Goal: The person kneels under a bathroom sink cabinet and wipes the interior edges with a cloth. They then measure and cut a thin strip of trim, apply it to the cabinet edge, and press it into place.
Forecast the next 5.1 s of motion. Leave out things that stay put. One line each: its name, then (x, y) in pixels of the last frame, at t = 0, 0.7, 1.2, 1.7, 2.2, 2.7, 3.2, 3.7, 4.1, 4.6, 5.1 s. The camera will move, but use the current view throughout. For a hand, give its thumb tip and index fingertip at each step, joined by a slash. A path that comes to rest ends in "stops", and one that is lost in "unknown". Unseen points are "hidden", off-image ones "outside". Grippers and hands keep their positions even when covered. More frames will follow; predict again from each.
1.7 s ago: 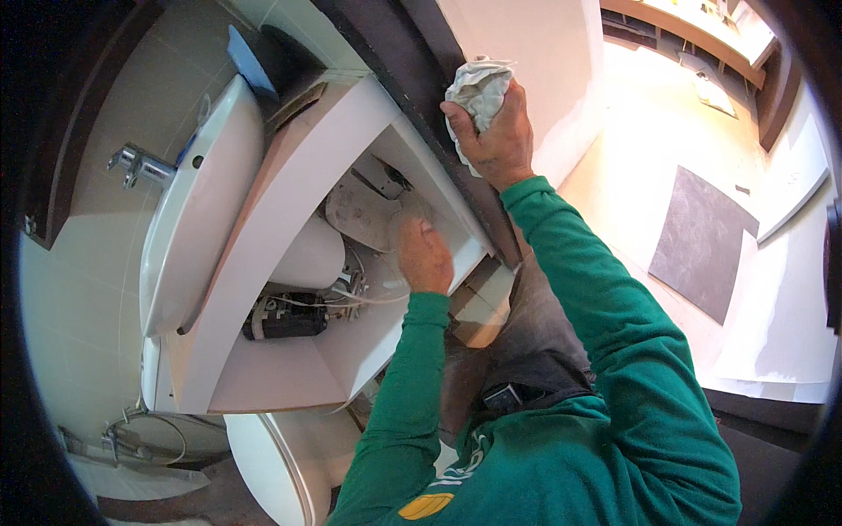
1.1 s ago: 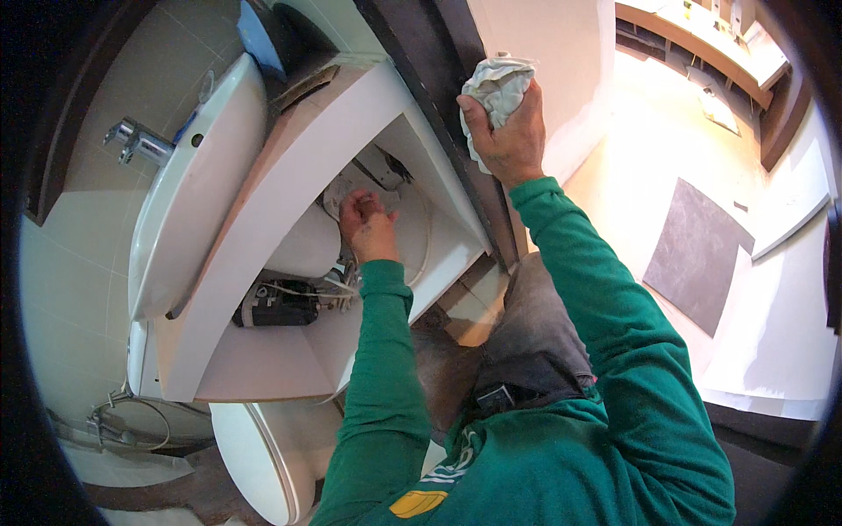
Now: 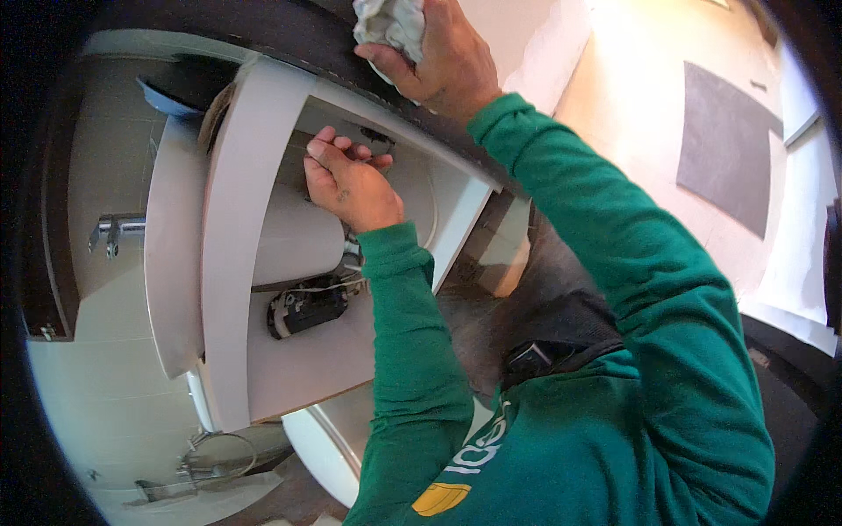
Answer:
crumpled white cloth: (389, 24) (382, 68) (384, 67) (396, 36) (407, 18) (420, 20) (432, 17) (435, 14) (440, 4) outside outside
left hand: (318, 138)/(330, 128) (317, 78)/(309, 79) (317, 78)/(314, 77) (317, 82)/(318, 84) (324, 94)/(328, 99) (326, 81)/(334, 90) (331, 98)/(331, 98) (343, 91)/(345, 96) (339, 78)/(337, 84) (343, 81)/(337, 87) (349, 68)/(335, 77)
right hand: (372, 50)/outside (369, 47)/outside (372, 46)/outside (376, 43)/outside (376, 54)/outside (385, 48)/outside (394, 42)/outside (394, 38)/outside (400, 29)/outside (395, 9)/outside (394, 8)/outside

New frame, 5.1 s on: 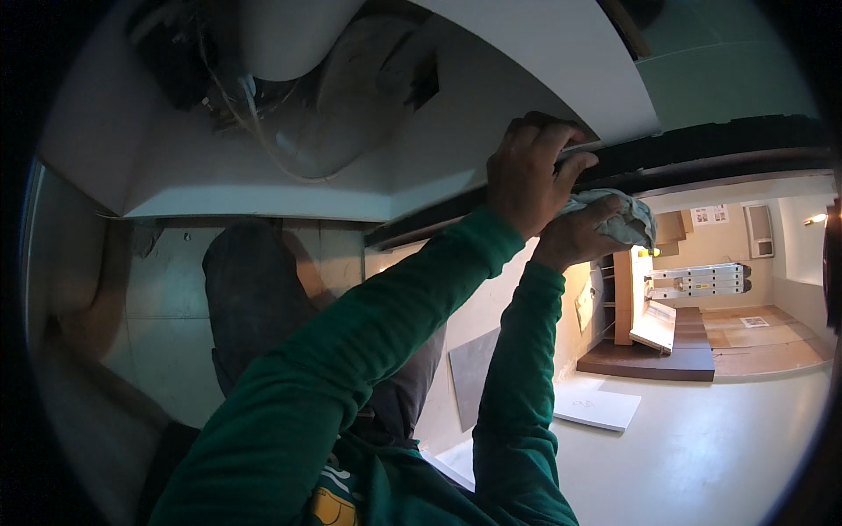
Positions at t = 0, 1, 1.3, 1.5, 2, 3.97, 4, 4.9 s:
crumpled white cloth: (618, 216) (605, 215) (602, 209) (601, 216) (598, 213) (466, 279) (467, 280) (490, 257)
left hand: (586, 157)/(578, 137) (587, 150)/(584, 138) (481, 88)/(480, 82) (514, 124)/(514, 112) (554, 157)/(545, 144) (586, 125)/(637, 129) (585, 125)/(636, 129) (594, 117)/(627, 111)
right hand: (617, 196)/(634, 227) (607, 197)/(630, 224) (604, 189)/(624, 217) (603, 194)/(624, 222) (601, 194)/(622, 220) (481, 262)/(500, 247) (482, 263)/(500, 248) (498, 251)/(536, 227)

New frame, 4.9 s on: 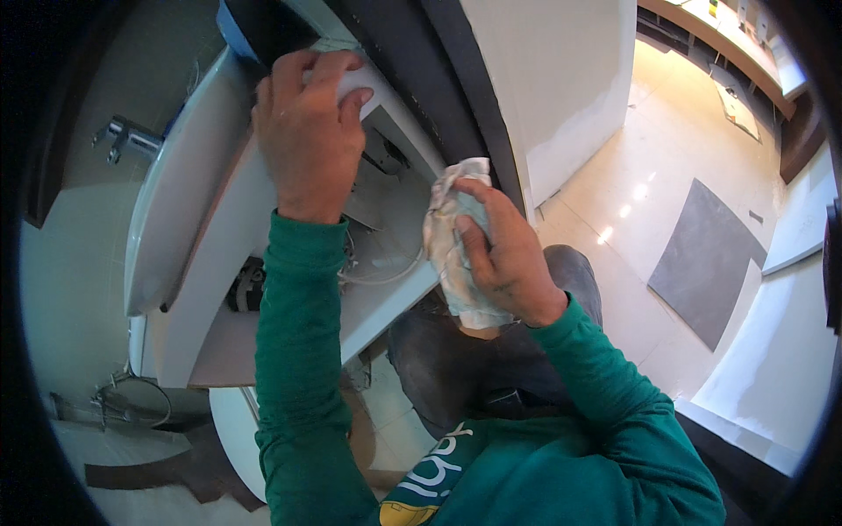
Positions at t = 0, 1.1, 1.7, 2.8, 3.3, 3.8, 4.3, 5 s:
crumpled white cloth: (455, 241) (429, 219) (466, 272) (453, 229) (370, 185) (384, 169) (449, 265) (460, 263)
left hand: (369, 94)/(353, 68) (360, 93)/(313, 70) (343, 99)/(292, 77) (365, 88)/(311, 66) (351, 85)/(307, 61) (349, 90)/(301, 67) (342, 89)/(292, 63) (339, 98)/(288, 73)
right hand: (461, 229)/(468, 179) (428, 227)/(457, 180) (480, 252)/(471, 252) (462, 210)/(461, 214) (421, 144)/(415, 140) (395, 178)/(412, 142) (479, 241)/(480, 235) (485, 246)/(482, 242)

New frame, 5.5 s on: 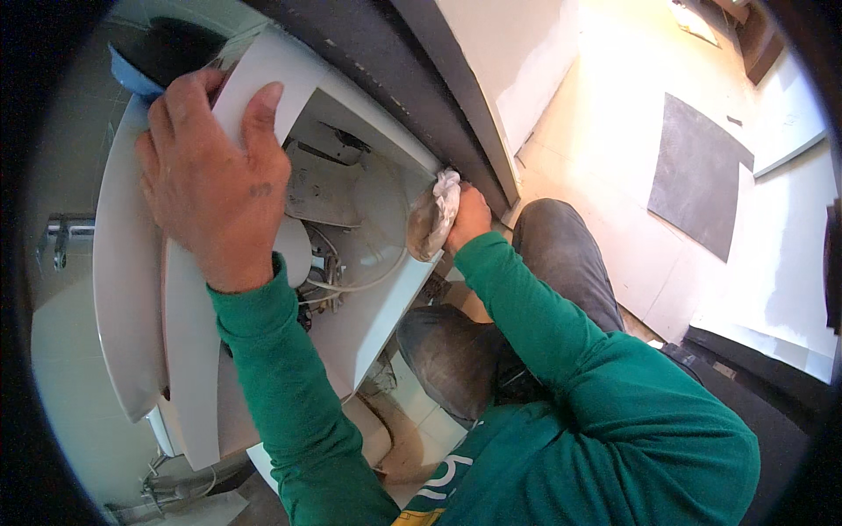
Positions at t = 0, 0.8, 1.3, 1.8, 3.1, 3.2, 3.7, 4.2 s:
crumpled white cloth: (433, 216) (419, 235) (451, 237) (442, 201) outside outside outside outside
left hand: (278, 83)/(215, 79) (264, 89)/(204, 82) (269, 102)/(205, 103) (278, 78)/(219, 79) (429, 307)/(409, 301) (405, 336)/(390, 330) (380, 400)/(382, 395) (390, 394)/(394, 387)
right hand: (442, 186)/(435, 191) (445, 199)/(446, 194) (461, 220)/(464, 215) (457, 169)/(448, 172) unknown

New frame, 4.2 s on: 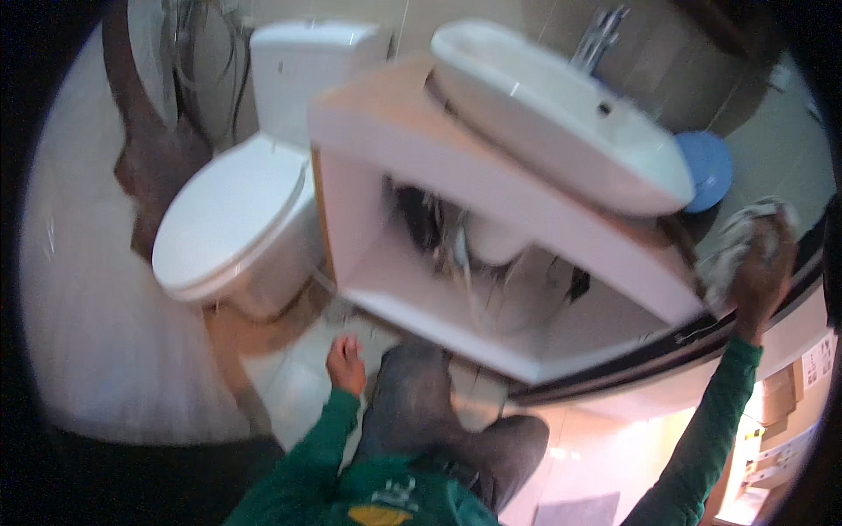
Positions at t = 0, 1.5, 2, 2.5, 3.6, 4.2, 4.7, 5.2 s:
crumpled white cloth: (737, 247) (692, 239) stops
left hand: (349, 337)/(354, 339) (366, 356)/(366, 354) (314, 110)/(313, 98) (389, 55)/(399, 40) unknown

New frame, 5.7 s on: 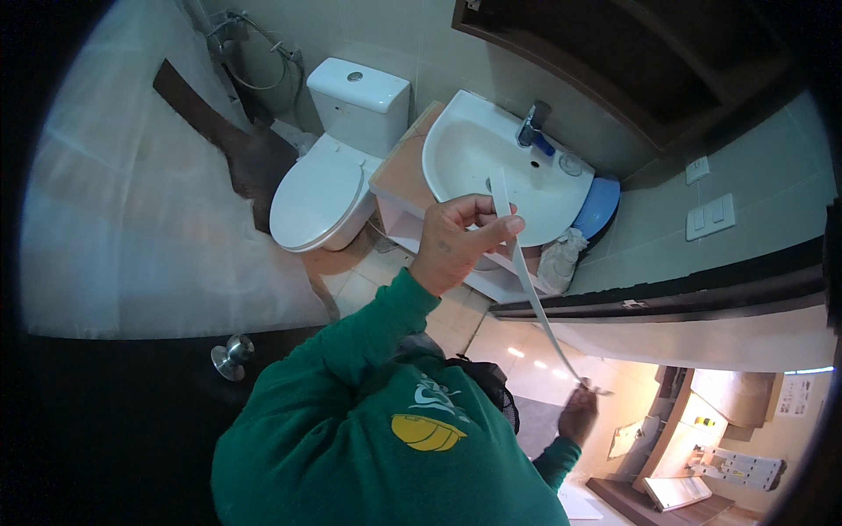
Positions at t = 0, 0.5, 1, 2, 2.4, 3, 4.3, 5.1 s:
long thin white and yellow trim strip: (533, 296) (536, 286) (542, 267) (429, 245) (414, 248) (415, 252) (410, 252) (407, 223)
left hand: (515, 220)/(511, 210) (566, 237)/(556, 228) (561, 244)/(550, 237) (442, 245)/(433, 234) (425, 246)/(413, 235) (423, 261)/(412, 246) (423, 252)/(409, 235) (416, 223)/(406, 213)
right hand: (593, 394)/(590, 382) (517, 367)/(504, 369) (502, 353)/(492, 362) (506, 375)/(503, 376) (512, 386)/(510, 381) (514, 392)/(510, 391) (503, 396)/(501, 399) (501, 385)/(502, 383)

